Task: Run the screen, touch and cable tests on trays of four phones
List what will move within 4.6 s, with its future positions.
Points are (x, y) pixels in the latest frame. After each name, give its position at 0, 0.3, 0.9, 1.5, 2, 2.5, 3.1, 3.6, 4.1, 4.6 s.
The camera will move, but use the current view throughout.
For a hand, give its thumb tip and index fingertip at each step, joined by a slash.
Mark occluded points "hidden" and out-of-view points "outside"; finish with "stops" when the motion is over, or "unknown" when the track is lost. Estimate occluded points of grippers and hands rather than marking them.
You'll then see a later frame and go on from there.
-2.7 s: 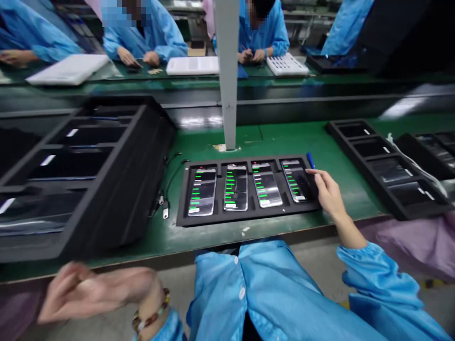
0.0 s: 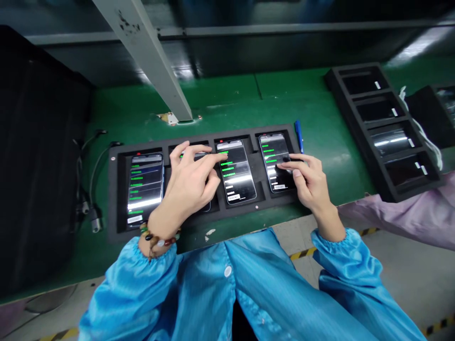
left hand: (212, 170)/(226, 159) (166, 184)/(183, 170) (114, 209)/(135, 195) (109, 211)/(130, 196) (112, 226)/(135, 210) (111, 219)/(131, 201) (120, 210)/(135, 191) (103, 213)/(125, 194) (123, 207)/(135, 186) (125, 199)/(125, 175)
right hand: (296, 171)/(281, 168) (269, 184)/(252, 177) (217, 187)/(199, 177) (212, 200)/(190, 193) (219, 191)/(199, 182) (222, 186)/(204, 174) (224, 189)/(209, 179) (226, 188)/(212, 176) (249, 179)/(237, 168) (285, 171)/(273, 161)

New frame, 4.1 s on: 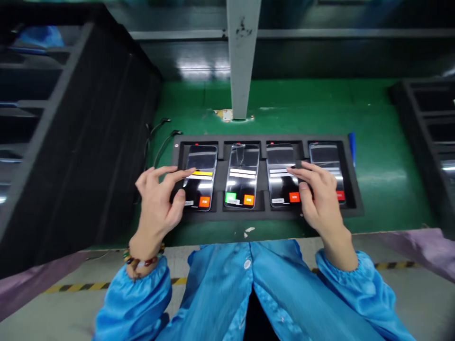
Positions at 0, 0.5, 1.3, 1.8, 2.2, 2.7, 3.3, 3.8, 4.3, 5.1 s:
blue-edged smartphone: (283, 175) (283, 175) (283, 175) (283, 175) (283, 175) (297, 170) (289, 173) stops
blue-edged smartphone: (327, 171) (327, 171) (329, 169) (347, 165) (331, 172) stops
left hand: (185, 188)/(194, 171) (187, 182)/(189, 160) (205, 173)/(174, 150) (242, 174)/(223, 144) (258, 173)/(261, 147) (256, 174)/(257, 151) (185, 184)/(171, 168) (184, 193)/(171, 173) (189, 184)/(172, 163) (189, 181)/(179, 162)
right hand: (303, 184)/(290, 170) (342, 183)/(328, 170) (312, 164)/(340, 148) (328, 165)/(379, 142) (283, 172)/(300, 143) (287, 174)/(304, 140) (343, 209)/(337, 191) (260, 224)/(245, 202) (357, 185)/(347, 167) (283, 205)/(264, 191)

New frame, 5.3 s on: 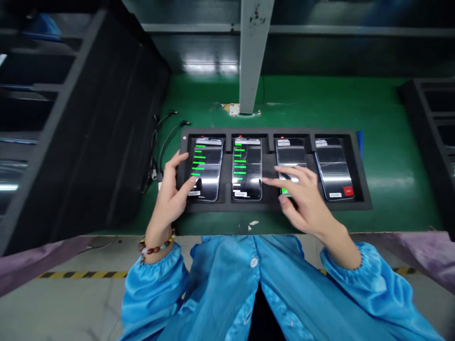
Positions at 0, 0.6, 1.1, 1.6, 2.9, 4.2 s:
left hand: (195, 178)/(185, 154) (209, 172)/(191, 144) (218, 156)/(205, 128) (219, 147)/(214, 129) (257, 149)/(261, 136) (180, 169)/(194, 159)
right hand: (281, 195)/(265, 181) (344, 171)/(341, 159) (345, 164)/(342, 153) (346, 164)/(342, 162) (289, 165)/(292, 149) (345, 189)/(333, 173)

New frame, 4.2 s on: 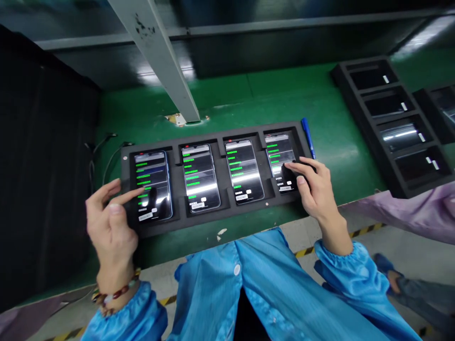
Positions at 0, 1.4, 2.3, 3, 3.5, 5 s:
right hand: (297, 178)/(287, 166) (230, 211)/(211, 200) (222, 206)/(201, 198) (232, 199)/(213, 183) (302, 157)/(298, 143) (303, 160)/(290, 150)

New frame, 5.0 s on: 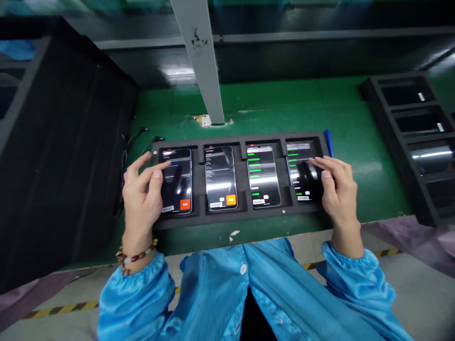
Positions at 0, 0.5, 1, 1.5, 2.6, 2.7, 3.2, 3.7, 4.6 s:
left hand: (159, 171)/(168, 163) (161, 172)/(171, 167) (164, 173)/(174, 167) (174, 179)/(166, 159) (184, 187)/(172, 162) (184, 186)/(172, 161) (178, 181)/(168, 159) (177, 181)/(167, 160) (173, 179)/(177, 171)
right hand: (326, 172)/(313, 160) (326, 173)/(311, 163) (288, 194)/(272, 183) (247, 197)/(227, 186) (327, 187)/(314, 175) (327, 187)/(314, 175) (323, 195)/(308, 185) (319, 193)/(306, 182) (283, 181)/(270, 167)

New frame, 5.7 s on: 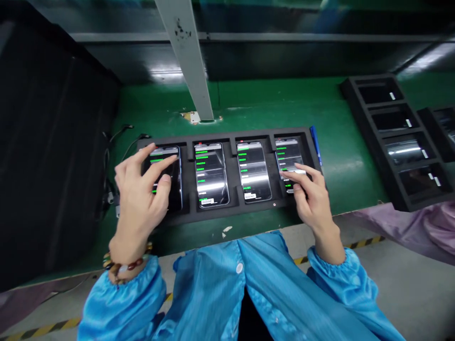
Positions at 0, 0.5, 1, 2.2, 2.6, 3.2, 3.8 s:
left hand: (169, 175)/(176, 158) (139, 187)/(140, 170) (159, 194)/(142, 168) (149, 176)/(146, 162) (146, 177)/(146, 164) (148, 174)/(144, 160) (140, 175)/(142, 164)
right hand: (295, 185)/(281, 174) (237, 201)/(217, 190) (245, 194)/(227, 182) (278, 184)/(264, 172) (281, 179)/(269, 166) (312, 181)/(299, 174) (254, 193)/(238, 182)

